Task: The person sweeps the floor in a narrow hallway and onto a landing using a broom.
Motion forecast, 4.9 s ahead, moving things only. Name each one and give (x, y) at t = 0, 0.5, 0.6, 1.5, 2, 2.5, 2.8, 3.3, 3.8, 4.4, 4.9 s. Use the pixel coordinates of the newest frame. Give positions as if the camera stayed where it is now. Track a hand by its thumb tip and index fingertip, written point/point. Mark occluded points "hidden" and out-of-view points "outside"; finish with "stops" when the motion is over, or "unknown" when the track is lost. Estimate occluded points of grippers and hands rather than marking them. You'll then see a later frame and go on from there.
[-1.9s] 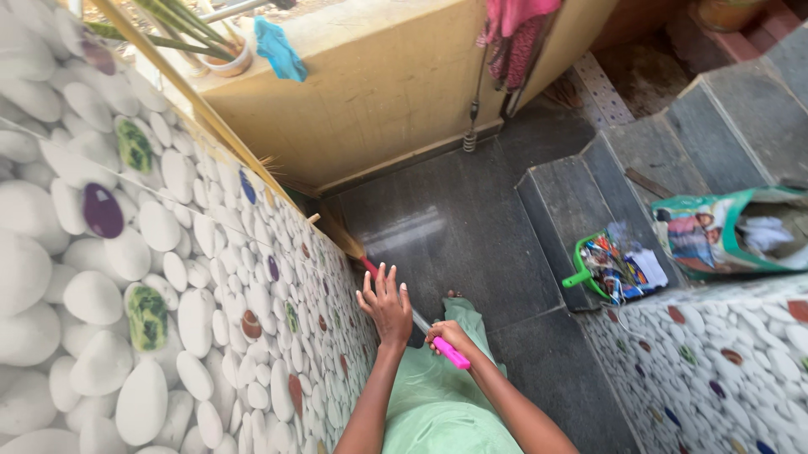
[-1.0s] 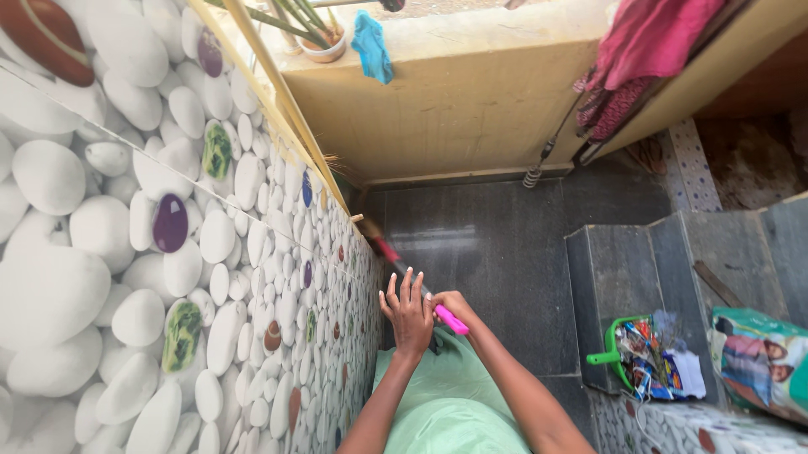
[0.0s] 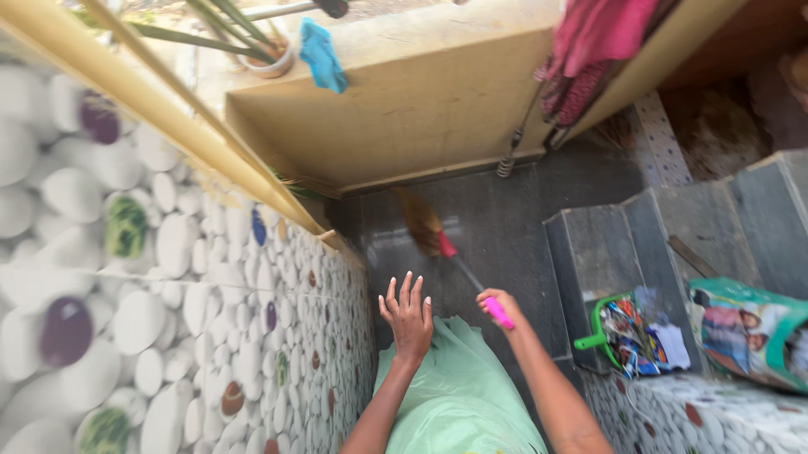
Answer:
grass broom with pink and grey handle: (452, 255) (516, 272) (525, 286) (467, 338) (431, 329) (515, 356) (419, 334) (512, 383) (425, 387) (535, 445) outside
left hand: (428, 300)/(420, 280) (475, 324)/(473, 303) (482, 337)/(480, 315) (468, 384)/(469, 361) (467, 390)/(467, 366) (450, 364)/(450, 342) (470, 380)/(471, 357) (472, 399)/(473, 375) (492, 442)/(493, 414) outside outside
right hand: (476, 293)/(476, 294) (514, 307)/(512, 309) (522, 319)/(520, 321) (468, 428)/(473, 429) (455, 388)/(452, 392) (480, 426)/(485, 427) (456, 430)/(453, 430) (504, 449)/(503, 451) outside outside outside

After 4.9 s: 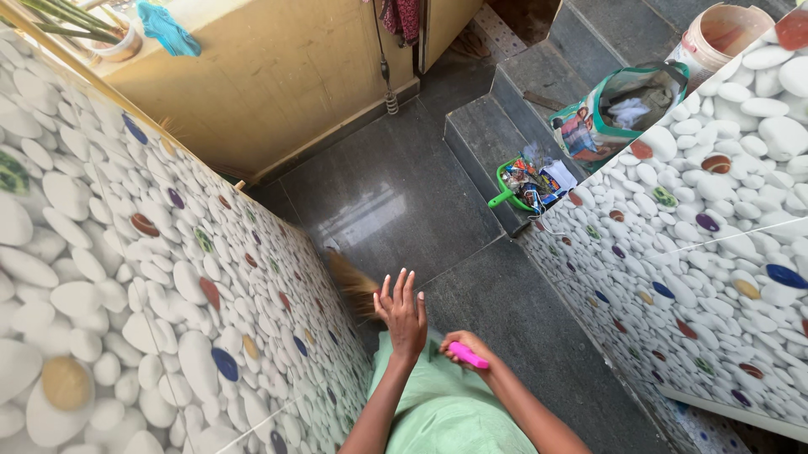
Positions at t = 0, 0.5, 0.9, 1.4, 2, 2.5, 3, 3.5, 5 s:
grass broom with pink and grey handle: (372, 304) (449, 278) (392, 328) (483, 280) (353, 291) (416, 223) (319, 224) (385, 180) (295, 156)
left hand: (420, 294)/(412, 274) (425, 299)/(417, 280) (437, 302)/(431, 281) (416, 304)/(409, 284) (403, 278)/(395, 258) (372, 244)/(364, 226) (351, 215)/(342, 197) (321, 192)/(312, 177) (279, 166)/(266, 154)
right hand: (439, 339)/(438, 345) (466, 362)/(470, 358) (456, 367)/(455, 373) (489, 343)/(490, 345) (407, 335)/(408, 338) (417, 292)/(422, 290) (368, 268)/(368, 273) (387, 245)/(392, 243) (318, 183)/(319, 187)

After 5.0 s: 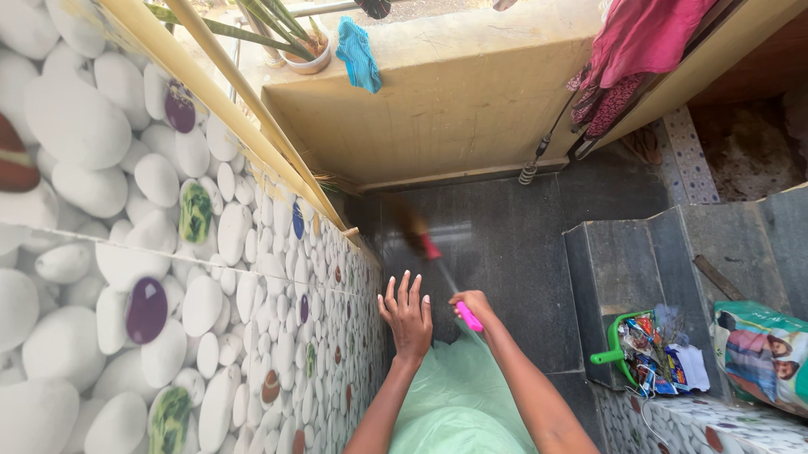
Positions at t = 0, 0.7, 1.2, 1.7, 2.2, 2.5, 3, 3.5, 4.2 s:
grass broom with pink and grey handle: (434, 256) (432, 274) (541, 272) (557, 342) (542, 333) (559, 377) (580, 419) outside (438, 451)
left hand: (426, 298)/(418, 277) (475, 303)/(474, 283) (488, 325)/(489, 304) (523, 380)/(529, 357) (535, 415)/(544, 394) (543, 444)/(554, 424) outside outside outside
right hand: (447, 298)/(446, 302) (466, 325)/(462, 331) (531, 312)/(532, 314) (532, 377)/(529, 382) (519, 398)/(515, 402) (537, 420)/(534, 427) outside outside outside

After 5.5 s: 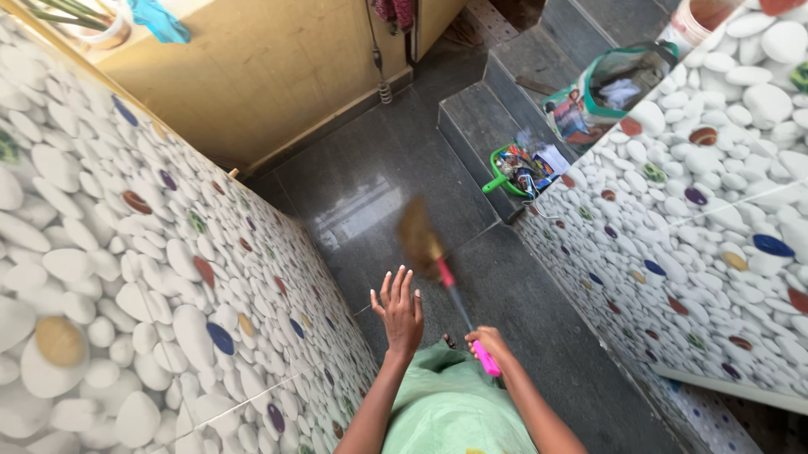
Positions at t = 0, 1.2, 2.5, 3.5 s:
grass broom with pink and grey handle: (449, 282) (413, 260) (395, 347) (402, 359)
left hand: (417, 292)/(410, 273) (409, 267)/(403, 249) (441, 373)/(427, 352) (452, 381)/(437, 359)
right hand: (461, 336)/(464, 338) (444, 341)/(444, 333) (466, 400)/(469, 400) (468, 406)/(470, 409)

